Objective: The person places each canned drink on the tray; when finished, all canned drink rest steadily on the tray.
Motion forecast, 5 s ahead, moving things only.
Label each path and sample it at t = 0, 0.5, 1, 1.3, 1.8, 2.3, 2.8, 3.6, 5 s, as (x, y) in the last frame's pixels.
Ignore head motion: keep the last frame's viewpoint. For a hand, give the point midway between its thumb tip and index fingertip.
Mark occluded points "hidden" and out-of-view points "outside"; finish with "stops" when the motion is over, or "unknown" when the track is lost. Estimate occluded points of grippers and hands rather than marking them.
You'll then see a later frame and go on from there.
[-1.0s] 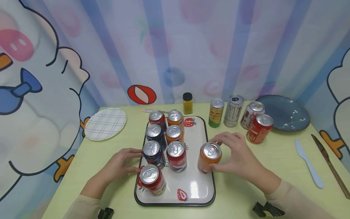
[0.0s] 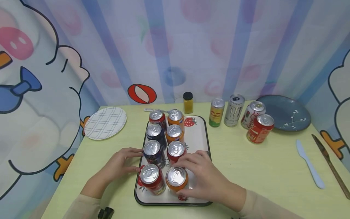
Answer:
red cola can: (260, 128) (260, 128) (260, 128) (260, 128) (260, 129) (239, 143) (208, 167) (201, 177) (201, 176)
right hand: (175, 175) (204, 151) (248, 125) (257, 121) (256, 124) (236, 136) (205, 161) (202, 166) (250, 109)

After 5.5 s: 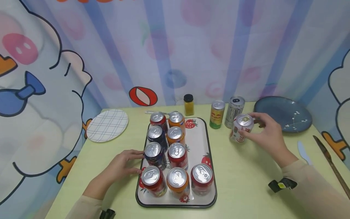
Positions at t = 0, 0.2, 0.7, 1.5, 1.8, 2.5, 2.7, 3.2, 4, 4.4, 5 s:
white Coca-Cola can: (241, 128) (228, 133) (200, 144) (199, 150) stops
tall silver energy drink can: (235, 110) (235, 110) (235, 110) (235, 110) (235, 110) (235, 110) (234, 112) (234, 119) (201, 120) (194, 120) (192, 120)
right hand: (238, 122) (226, 127) (199, 136) (198, 141) (210, 127) (234, 102) (233, 102) (231, 109) (201, 111) (194, 111) (192, 110)

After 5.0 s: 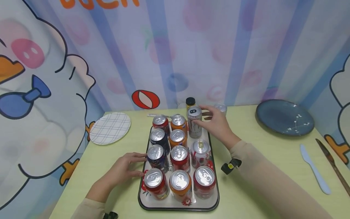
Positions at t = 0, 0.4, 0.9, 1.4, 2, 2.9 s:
yellow and green drink can: (220, 109) (220, 109) (220, 117) (217, 123) (206, 132) (200, 132)
right hand: (194, 113) (209, 108) (216, 108) (213, 114) (201, 126) (196, 128)

